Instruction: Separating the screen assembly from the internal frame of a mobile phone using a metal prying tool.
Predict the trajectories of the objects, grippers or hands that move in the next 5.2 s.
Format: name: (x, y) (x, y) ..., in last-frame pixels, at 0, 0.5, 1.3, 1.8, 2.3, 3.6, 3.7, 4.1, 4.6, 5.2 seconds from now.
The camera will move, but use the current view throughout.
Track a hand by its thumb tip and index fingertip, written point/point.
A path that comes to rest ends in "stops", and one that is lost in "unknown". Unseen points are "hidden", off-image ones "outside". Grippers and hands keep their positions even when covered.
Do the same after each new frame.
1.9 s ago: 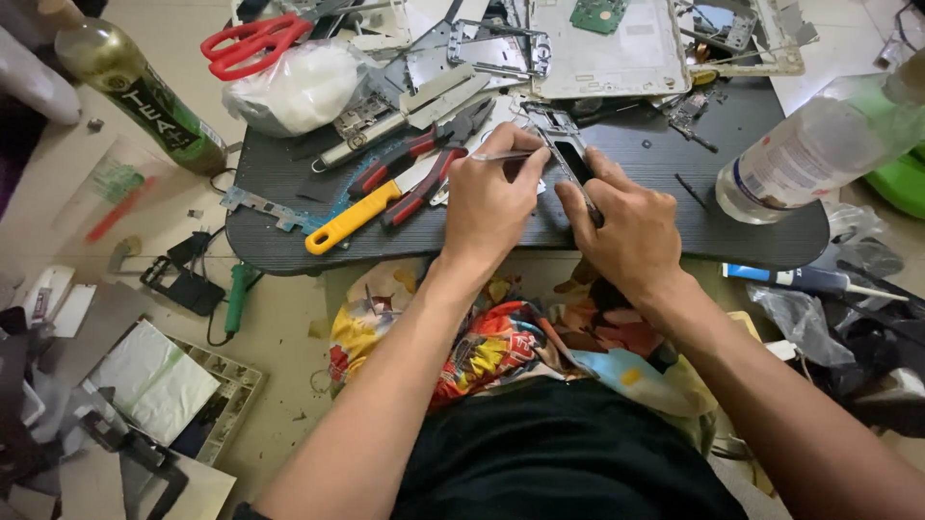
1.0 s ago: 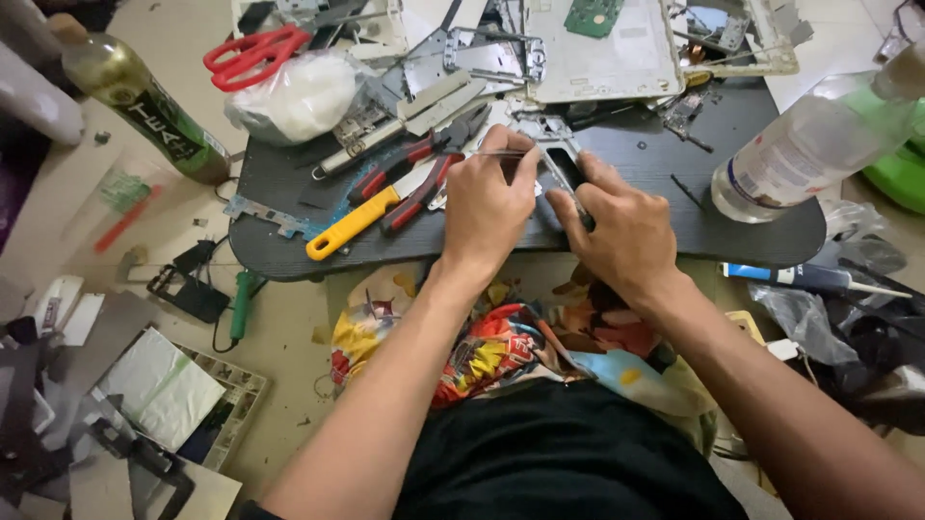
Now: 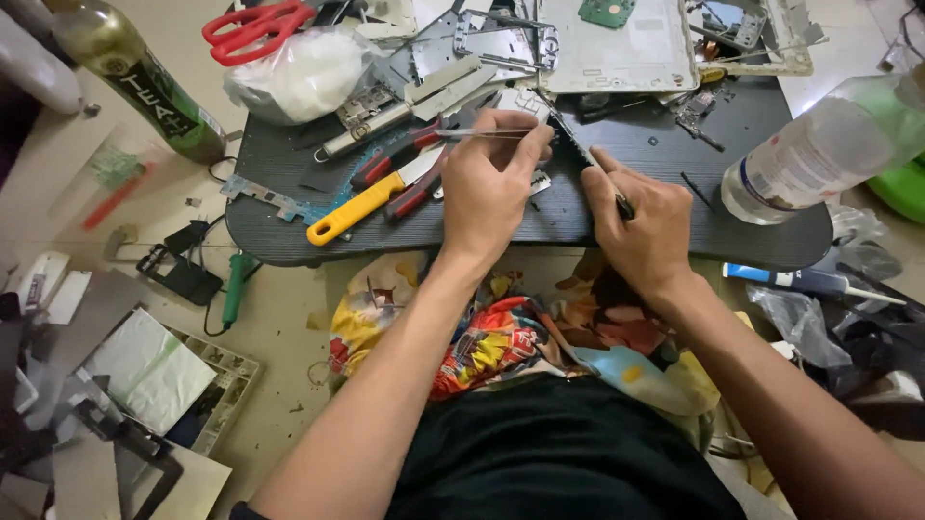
thin metal prying tool: (488, 133) (508, 122) (497, 118) (492, 116) (510, 115) (491, 103) (493, 101) (506, 122) (501, 107) (529, 114)
right hand: (587, 165)/(610, 222) (588, 166)/(608, 216) (578, 168)/(599, 213) (582, 170)/(600, 208) (577, 173)/(599, 213) (571, 181)/(600, 217) (567, 181)/(601, 218) (570, 180)/(599, 213) stops

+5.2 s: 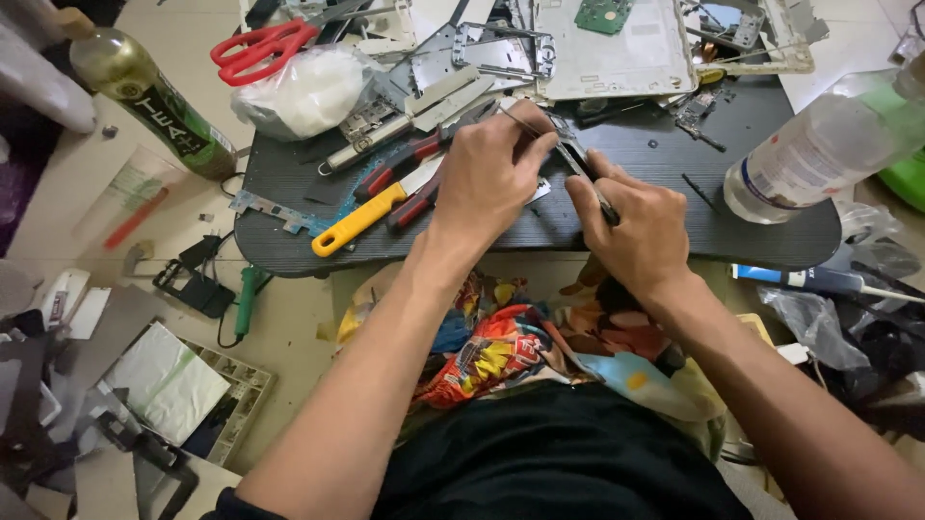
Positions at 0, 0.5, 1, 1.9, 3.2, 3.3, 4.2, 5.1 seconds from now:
thin metal prying tool: (525, 124) (493, 123) (494, 104) (518, 145) (491, 151) (494, 163) (467, 143) (478, 138)
left hand: (556, 130)/(554, 136) (541, 139)/(538, 142) (535, 138)/(537, 142) (548, 146)/(546, 147) (544, 163)/(533, 157) (546, 164)/(534, 157) (544, 198)/(535, 180) (541, 175)/(542, 176)
right hand: (571, 183)/(599, 218) (556, 197)/(586, 214) (557, 199)/(584, 212) (565, 194)/(592, 219) (569, 199)/(589, 207) (570, 203)/(589, 211) (577, 203)/(610, 171) (578, 197)/(622, 143)

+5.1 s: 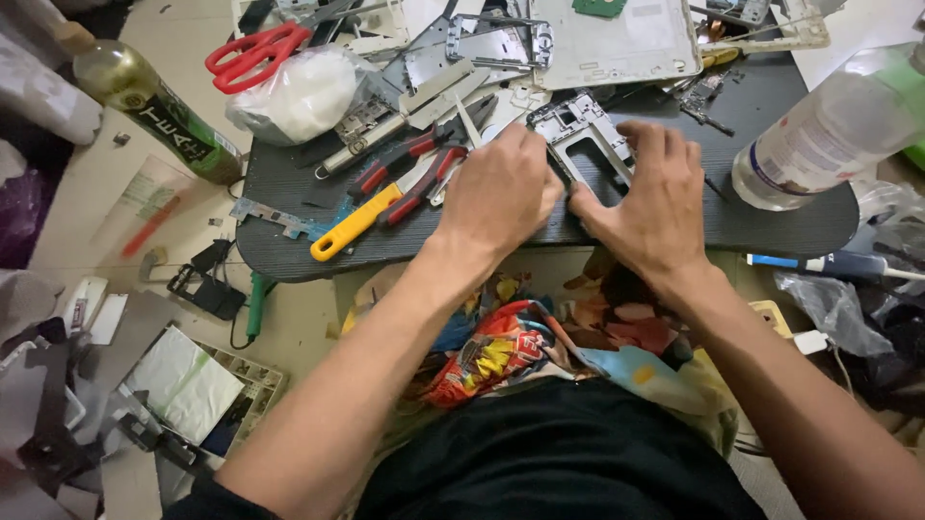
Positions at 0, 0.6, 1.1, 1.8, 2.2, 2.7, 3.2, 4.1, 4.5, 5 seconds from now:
silver phone internal frame: (590, 153) (596, 137) (595, 137) (592, 138) (594, 130) (593, 128) (591, 130) (580, 157) (586, 159) (585, 135)
small flat metal piece: hidden hidden hidden (556, 157) (553, 151) (555, 147) (560, 141) (536, 141) stops
left hand: (537, 166)/(538, 167) (561, 159)/(562, 164) (556, 159)/(551, 170) (557, 163)/(548, 180) (552, 162)/(549, 178) (558, 159)/(557, 170) (558, 154)/(562, 160) (545, 148)/(540, 173) stops
right hand: (575, 186)/(620, 129) (578, 178)/(638, 105) (581, 178)/(636, 115) (580, 180)/(636, 120) (581, 176)/(636, 127) (570, 185)/(629, 123) (617, 142)/(598, 178) (598, 146)/(600, 153) (602, 148)/(601, 144) (610, 144)/(613, 134)

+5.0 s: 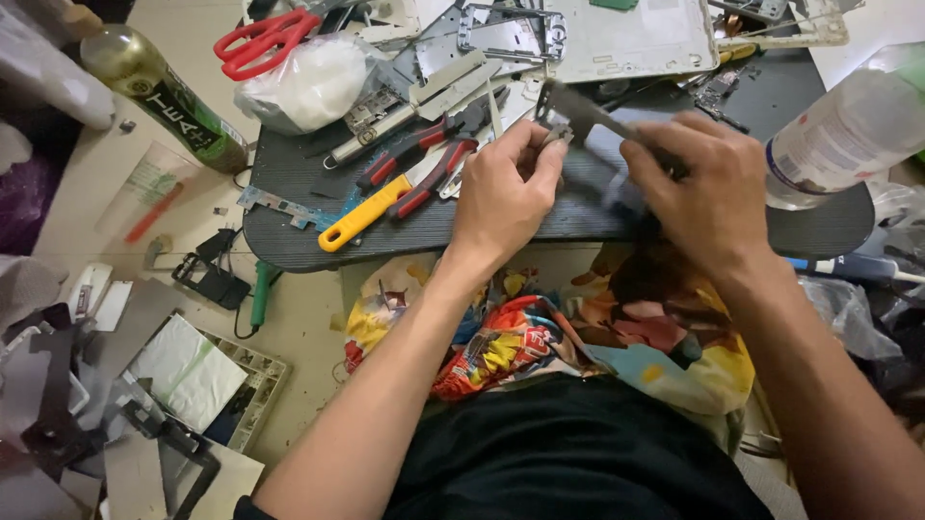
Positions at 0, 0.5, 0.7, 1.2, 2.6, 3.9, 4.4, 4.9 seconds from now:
silver phone internal frame: (600, 133) (591, 144) (591, 144) (594, 145) (591, 148) (584, 150) stops
small flat metal piece: (556, 136) (564, 143) (568, 144) (567, 141) (568, 155) (566, 161) stops
left hand: (558, 145)/(555, 165) (565, 153)/(567, 168) (572, 157)/(571, 172) (573, 149)/(577, 166) (560, 164)/(559, 182) (558, 167)/(552, 179) (556, 165)/(554, 182) (563, 172)/(556, 182)
right hand: (625, 142)/(628, 133) (604, 164)/(602, 156) (604, 162)/(600, 157) (602, 158)/(597, 152) (586, 173)/(588, 164) (584, 178)/(583, 170) stops

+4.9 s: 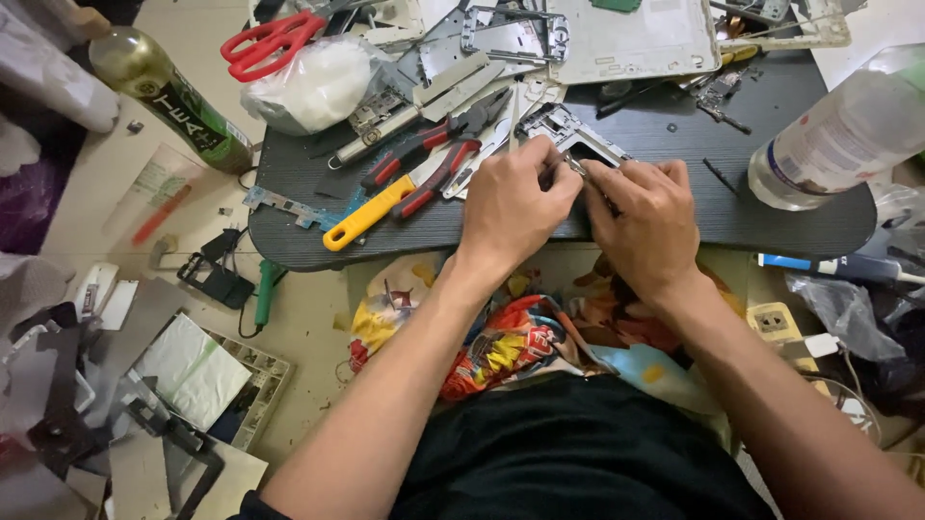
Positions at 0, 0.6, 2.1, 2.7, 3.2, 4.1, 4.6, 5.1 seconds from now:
silver phone internal frame: (585, 147) (583, 148) (594, 131) (605, 159) (604, 162) (597, 164) (590, 161) (589, 156)
small flat metal piece: (571, 163) (567, 162) (551, 148) (556, 146) (554, 148) (552, 148) (551, 150) hidden
left hand: (565, 172)/(558, 181) (565, 171)/(560, 182) (560, 157)/(553, 174) stops
right hand: (587, 178)/(585, 170) (587, 179)/(586, 168) (642, 109)/(639, 124) (640, 131)/(633, 136) (638, 136)/(630, 139) (631, 147)/(632, 140) (623, 154)/(627, 153) (610, 160)/(617, 164)

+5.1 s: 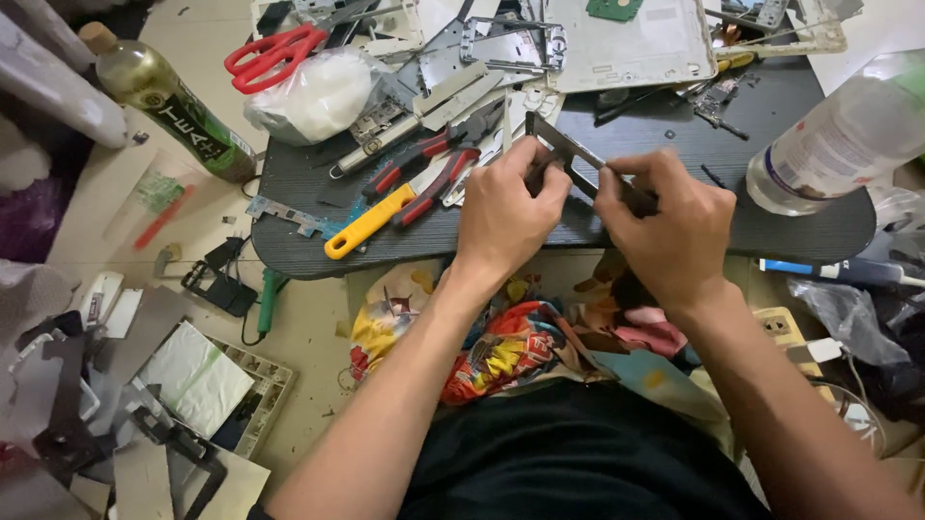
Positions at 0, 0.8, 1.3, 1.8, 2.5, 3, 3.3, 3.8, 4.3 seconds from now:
silver phone internal frame: (585, 165) (576, 174) (580, 175) (595, 159) (602, 152) (598, 157) (595, 161) (602, 165) (605, 180)
left hand: (552, 164)/(558, 176) (559, 177)/(552, 186) (560, 177)/(556, 184) (560, 159)/(559, 149) stops
right hand: (606, 169)/(613, 172) (592, 183)/(586, 191) (591, 179)/(592, 187) (598, 171)/(607, 172) (599, 175)/(608, 176) (594, 180)/(605, 184) (582, 185)/(611, 179) (638, 138)/(631, 138) (636, 148)/(628, 151)

